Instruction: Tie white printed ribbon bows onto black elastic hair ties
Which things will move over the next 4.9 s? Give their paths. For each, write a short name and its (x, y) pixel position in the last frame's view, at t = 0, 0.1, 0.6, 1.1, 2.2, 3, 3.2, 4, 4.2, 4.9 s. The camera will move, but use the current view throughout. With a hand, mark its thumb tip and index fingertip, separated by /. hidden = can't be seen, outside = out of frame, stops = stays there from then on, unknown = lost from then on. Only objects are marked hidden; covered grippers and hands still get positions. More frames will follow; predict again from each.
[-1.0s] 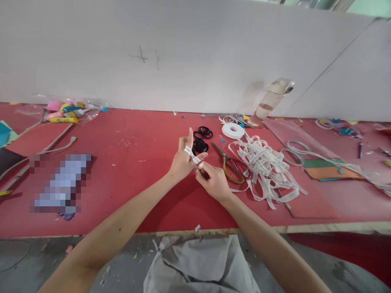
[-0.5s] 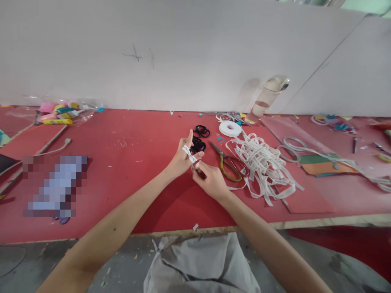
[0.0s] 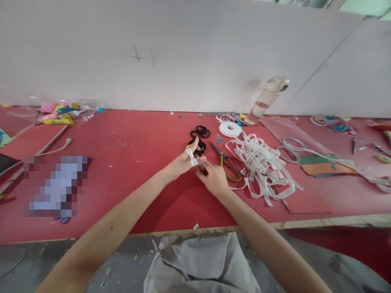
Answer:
white printed ribbon bow: (192, 158) (192, 158) (194, 166) (196, 165) (194, 160) (197, 165) (197, 164) (206, 160) (204, 157) (202, 167)
black elastic hair tie: hidden hidden hidden hidden (199, 167) (203, 171) (202, 172) (211, 166) (205, 166) (207, 175)
left hand: (205, 156)/(199, 136) (206, 158)/(201, 136) (205, 175)/(210, 142) (208, 170)/(210, 142) (204, 154)/(206, 150) (207, 157)/(213, 163) (207, 158)/(216, 160) (207, 159)/(211, 151) (204, 156)/(210, 151) (201, 170)/(203, 172)
right hand: (198, 168)/(199, 170) (198, 167)/(200, 171) (197, 165)/(196, 170) (199, 163)/(204, 169) (201, 164)/(198, 162) (203, 165)/(204, 167) (202, 166)/(203, 168) (212, 157)/(211, 161) (209, 158)/(209, 161) (206, 162)/(206, 163)

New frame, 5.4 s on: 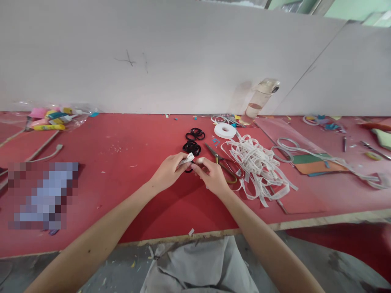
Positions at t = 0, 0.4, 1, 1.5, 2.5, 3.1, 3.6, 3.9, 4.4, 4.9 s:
white printed ribbon bow: (189, 159) (187, 163) (186, 158) (185, 155) (193, 158) (188, 154) (184, 154) (185, 155) (193, 163) (194, 166)
black elastic hair tie: (189, 169) (189, 167) (189, 163) (190, 163) (197, 162) hidden hidden hidden hidden hidden
left hand: (190, 163)/(190, 162) (191, 166)/(187, 170) (189, 160)/(182, 168) (189, 156)/(185, 166) (191, 160)/(193, 168) (189, 155)/(189, 158) (183, 152)/(180, 159) (184, 155)/(180, 162) (192, 166)/(185, 171) (194, 169)/(188, 174)
right hand: (193, 166)/(195, 169) (194, 166)/(194, 169) (191, 168)/(193, 174) (192, 168)/(194, 172) (199, 159)/(196, 169) (193, 164)/(195, 173) (193, 167)/(195, 177) (189, 169)/(192, 177) (197, 164)/(195, 159) (197, 166)/(196, 166)

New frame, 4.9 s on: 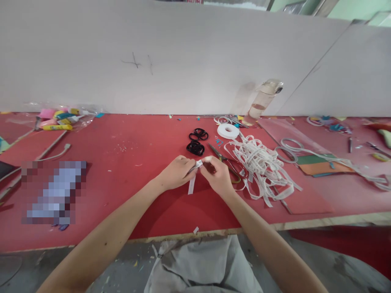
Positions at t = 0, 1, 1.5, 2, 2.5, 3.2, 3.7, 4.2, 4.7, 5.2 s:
white printed ribbon bow: (198, 165) (201, 166) (200, 165) (199, 165) (199, 169) (202, 168) (199, 168) (201, 171) (199, 172) (197, 174)
right hand: (201, 165)/(200, 166) (201, 168)/(201, 166) (204, 163)/(201, 163) (202, 164)/(202, 165) (200, 168)/(200, 167) (203, 167)/(203, 170) (202, 163)/(203, 169) (202, 163)/(204, 172) (198, 164)/(203, 174) (196, 168)/(203, 175)

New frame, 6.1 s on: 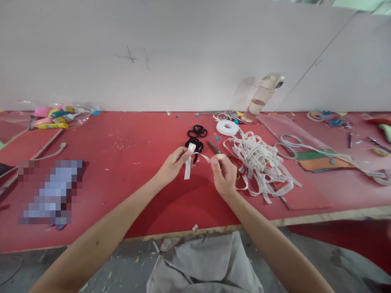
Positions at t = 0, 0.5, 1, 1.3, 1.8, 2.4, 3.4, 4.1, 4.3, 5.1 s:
white printed ribbon bow: (191, 151) (190, 153) (191, 153) (191, 153) (187, 152) (192, 157) (190, 152) (195, 155) (195, 155) (198, 160)
left hand: (191, 152)/(191, 159) (190, 152)/(192, 158) (194, 155)/(192, 160) (194, 153)/(189, 160) (190, 151)/(186, 159) (195, 158)/(190, 163) (190, 152)/(187, 161) (194, 158)/(189, 166) (194, 156)/(190, 165) (198, 165)/(193, 170)
right hand: (209, 159)/(207, 163) (191, 165)/(196, 173) (196, 165)/(203, 169) (195, 165)/(203, 171) (194, 165)/(200, 173) (198, 161)/(196, 164) (196, 163)/(198, 171) (195, 164)/(199, 173) (196, 164)/(199, 174) (201, 160)/(196, 152)

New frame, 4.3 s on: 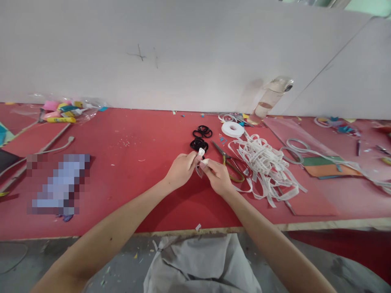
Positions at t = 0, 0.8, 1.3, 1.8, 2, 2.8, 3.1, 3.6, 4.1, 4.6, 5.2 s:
white printed ribbon bow: (200, 155) (204, 160) (205, 160) (205, 162) (204, 162) (206, 162) (205, 161) (205, 161) (200, 160) (198, 157) (196, 151)
left hand: (199, 156)/(195, 165) (203, 165)/(197, 170) (203, 165)/(198, 168) (203, 167)/(199, 169) (203, 167)/(199, 169) (201, 166)/(197, 167) (201, 166)/(197, 167) (201, 166)/(197, 167) (195, 155)/(194, 166) (198, 157)/(194, 166) (191, 150)/(195, 159)
right hand: (201, 164)/(204, 174) (207, 160)/(201, 153) (209, 161)/(204, 155) (207, 162)/(203, 153) (205, 162)/(201, 157) (208, 162)/(201, 157) (208, 161)/(202, 154) (205, 162)/(200, 161) (204, 160)/(206, 161) (201, 162)/(203, 170) (197, 168)/(197, 165)

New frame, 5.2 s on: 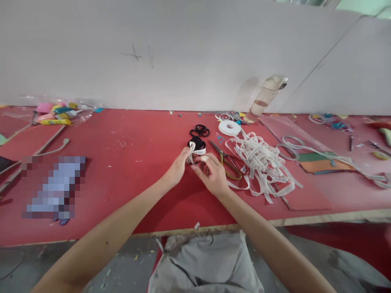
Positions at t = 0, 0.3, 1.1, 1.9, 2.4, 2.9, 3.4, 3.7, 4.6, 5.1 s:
white printed ribbon bow: (194, 151) (197, 151) (196, 157) (198, 159) (197, 155) (195, 156) (200, 154) (201, 153) (200, 154) (194, 158)
left hand: (188, 149)/(193, 158) (195, 155)/(196, 159) (194, 156)/(191, 160) (195, 156)/(195, 160) (193, 152)/(193, 157) (190, 150)/(191, 155) (197, 156)/(195, 156) (199, 158)/(195, 161) (199, 155)/(194, 160) (191, 151)/(192, 154)
right hand: (195, 167)/(195, 164) (198, 163)/(197, 164) (195, 164)/(199, 167) (201, 157)/(201, 161) (203, 154)/(202, 159) (196, 162)/(200, 167) (200, 156)/(198, 165) (203, 154)/(201, 164) (201, 157)/(201, 166) (194, 164)/(194, 170)

